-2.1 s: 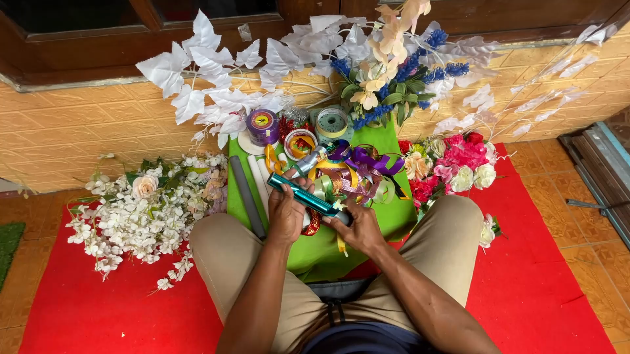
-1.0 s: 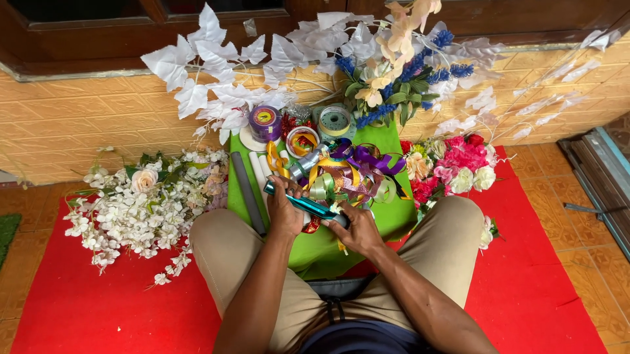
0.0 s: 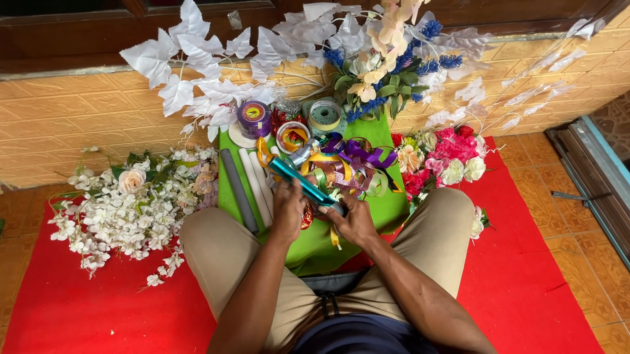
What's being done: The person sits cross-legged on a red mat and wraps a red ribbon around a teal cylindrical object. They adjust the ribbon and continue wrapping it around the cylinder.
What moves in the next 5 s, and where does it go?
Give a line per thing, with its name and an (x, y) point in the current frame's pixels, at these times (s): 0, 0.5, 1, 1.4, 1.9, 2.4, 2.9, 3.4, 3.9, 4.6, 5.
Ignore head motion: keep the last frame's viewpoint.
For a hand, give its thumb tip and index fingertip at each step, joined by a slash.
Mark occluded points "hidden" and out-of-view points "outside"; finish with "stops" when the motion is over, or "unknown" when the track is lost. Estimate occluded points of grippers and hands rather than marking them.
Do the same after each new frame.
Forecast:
grey tube partly wrapped in teal: (307, 187) (310, 180) (302, 184) (277, 174) (273, 174) (265, 175) (264, 178) (271, 177) (275, 176) (260, 174) (263, 176)
shiny teal ribbon strip: (331, 144) (331, 144) (331, 144) (328, 143) (324, 129) (319, 125) (301, 136) (293, 139) stops
left hand: (296, 178)/(301, 174) (323, 196)/(318, 178) (308, 188)/(304, 173) (283, 179)/(277, 170) (278, 175)/(272, 167) (266, 175)/(261, 170) (266, 173)/(261, 168) (273, 178)/(268, 170) (273, 177)/(269, 166) (256, 175)/(252, 168) (261, 173)/(256, 165)
right hand: (324, 210)/(333, 211) (328, 205)/(336, 206) (319, 189)/(323, 203) (336, 157)/(326, 149) (333, 135)/(329, 135) (328, 131)/(325, 135) (312, 139)/(311, 143) (296, 160)/(290, 145) (326, 205)/(319, 197) (342, 190)/(337, 185) (318, 213)/(311, 213)

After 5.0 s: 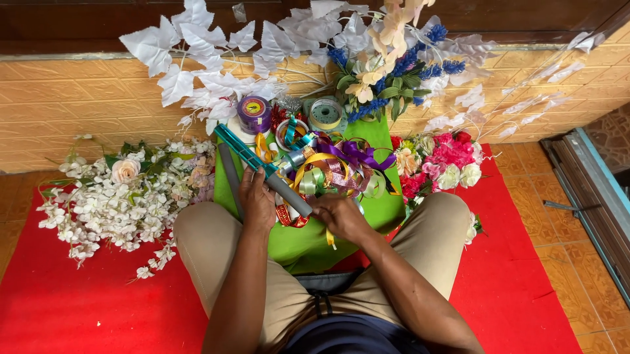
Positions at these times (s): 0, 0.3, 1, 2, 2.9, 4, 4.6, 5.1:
grey tube partly wrapped in teal: (263, 170) (264, 171) (262, 172) (270, 172) (274, 175) (278, 172) (282, 177) (284, 177)
red ribbon with gold print: (290, 216) (288, 216) (326, 186) (328, 118) (334, 86) (327, 158) (307, 155) (301, 166)
left hand: (261, 168)/(256, 159) (261, 168)/(256, 160) (260, 168)/(256, 160) (269, 171)/(264, 162) (272, 171)/(272, 162) (275, 171)/(275, 160) (281, 174)/(287, 166) (291, 174)/(291, 166)
right hand: (317, 210)/(310, 209) (304, 223)/(309, 221) (326, 165)/(324, 160) (344, 84)/(344, 75) (357, 44)/(363, 31) (323, 137)/(319, 126) (320, 158)/(310, 150) (307, 167)/(293, 162)

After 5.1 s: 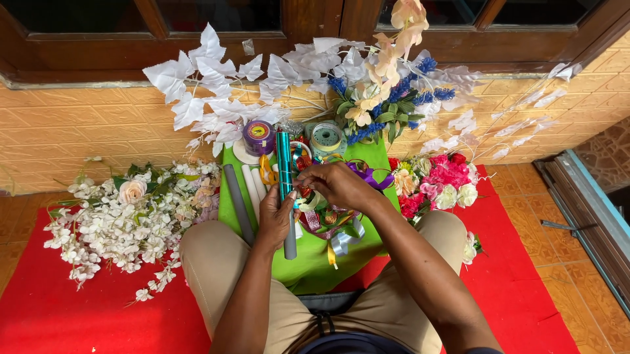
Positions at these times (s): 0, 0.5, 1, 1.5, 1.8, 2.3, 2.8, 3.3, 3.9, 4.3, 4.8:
grey tube partly wrapped in teal: (286, 195) (280, 194) (268, 186) (258, 103) (262, 79) (278, 92) (250, 131) (244, 138) (290, 158) (306, 176) (312, 199)
red ribbon with gold print: (304, 183) (301, 188) (298, 177) (292, 130) (296, 96) (313, 129) (305, 144) (300, 148) (312, 175) (323, 175) (335, 186)
left hand: (294, 192)/(293, 185) (291, 193)/(286, 182) (276, 181)/(272, 170) (273, 108)/(269, 89) (279, 65)/(271, 39) (293, 97)/(292, 74) (265, 130)/(259, 112) (259, 137)/(251, 119) (305, 161)/(300, 141) (318, 182)/(315, 165) (324, 204)/(322, 189)
right hand: (309, 185)/(296, 180) (303, 176)/(295, 171) (312, 204)/(308, 199) (313, 202)/(309, 193) (310, 190)/(313, 180) (311, 180)/(318, 161) (350, 178)/(344, 173) (358, 179)/(352, 179) (324, 171)/(317, 166) (334, 170)/(323, 172) (345, 165)/(349, 159)

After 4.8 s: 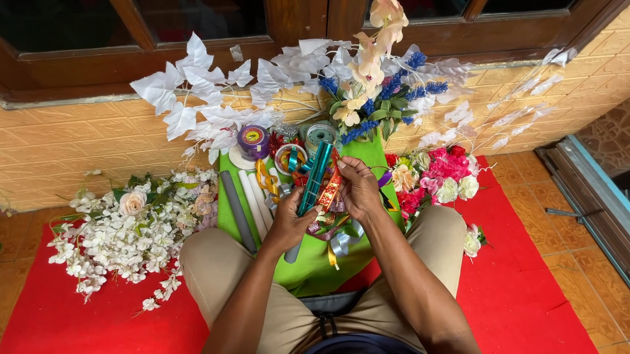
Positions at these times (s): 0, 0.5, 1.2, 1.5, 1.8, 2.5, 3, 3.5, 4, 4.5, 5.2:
grey tube partly wrapped in teal: (308, 202) (283, 202) (286, 201) (285, 200) (291, 203) (287, 199) (287, 199) (287, 200) (286, 201) (289, 199) (291, 197)
red ribbon with gold print: (331, 187) (311, 194) (310, 194) (310, 192) (323, 190) (318, 244) stops
left hand: (320, 206)/(318, 190) (288, 196)/(288, 187) (286, 195)/(289, 189) (284, 199)/(285, 185) (296, 206)/(294, 187) (290, 203)/(292, 185) (291, 201)/(287, 185) (277, 197)/(278, 181) (274, 196)/(274, 184) (295, 203)/(280, 181) (300, 203)/(292, 186)
right hand: (340, 165)/(343, 159) (341, 182)/(338, 176) (299, 234)/(301, 235) (299, 233)/(300, 230) (301, 220)/(301, 229) (305, 210)/(310, 231) (304, 207)/(311, 229) (307, 206)/(316, 230) (306, 206)/(317, 227) (311, 206)/(319, 226) (314, 204)/(320, 223)

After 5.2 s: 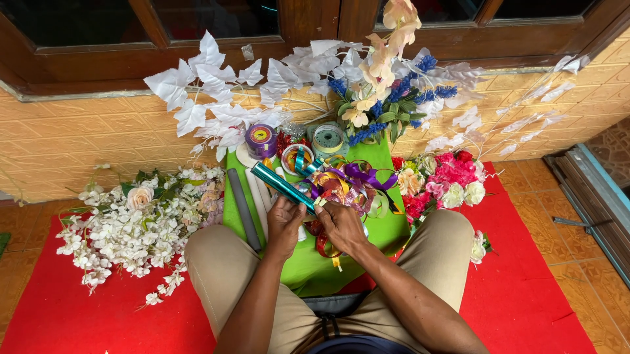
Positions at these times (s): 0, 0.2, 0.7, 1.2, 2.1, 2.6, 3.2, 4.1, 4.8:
red ribbon with gold print: (322, 243) (322, 242) (323, 243) (323, 243) (322, 246) (323, 246) (330, 222) (322, 247) (315, 253)
left hand: (305, 204)/(297, 186) (305, 203)/(298, 187) (303, 203)/(296, 187) (314, 209)/(300, 191) (306, 206)/(303, 192) (298, 202)/(300, 191) (293, 200)/(295, 187) (298, 202)/(298, 191) (293, 204)/(291, 204)
right hand: (318, 205)/(324, 224) (318, 206)/(324, 225) (317, 209)/(324, 227) (320, 206)/(327, 227) (313, 218)/(316, 225) (310, 220)/(312, 217) (331, 198)/(326, 196) (326, 215)/(323, 212) (310, 228)/(308, 222)

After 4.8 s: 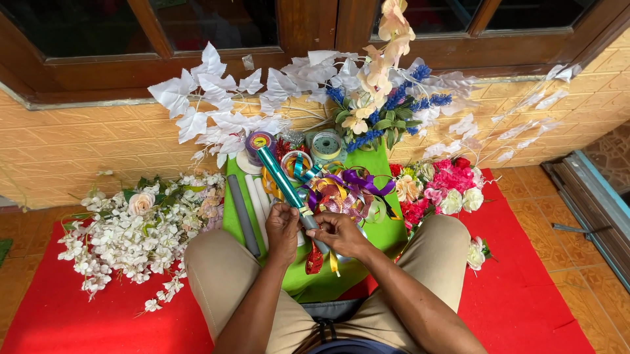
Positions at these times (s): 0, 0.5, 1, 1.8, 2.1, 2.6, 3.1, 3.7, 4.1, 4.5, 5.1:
grey tube partly wrapped in teal: (293, 200) (296, 198) (281, 191) (277, 192) (297, 198) (302, 201) (307, 202) (313, 204) stops
red ribbon with gold print: (314, 258) (314, 257) (315, 242) (322, 158) (332, 178) (336, 182) (332, 185) stops
left hand: (292, 210)/(290, 210) (288, 210)/(292, 212) (284, 205)/(279, 206) (278, 204)/(274, 206) (294, 210)/(288, 207) (302, 210)/(299, 201) (303, 211)/(302, 202) (303, 215)/(303, 209) (306, 216)/(308, 212) stops
right hand: (308, 233)/(307, 227) (309, 231)/(307, 224) (312, 211)/(308, 208) (328, 174)/(323, 172) (339, 203)/(337, 187) (338, 209)/(335, 201) (332, 217)/(329, 214) (325, 219)/(322, 216) stops

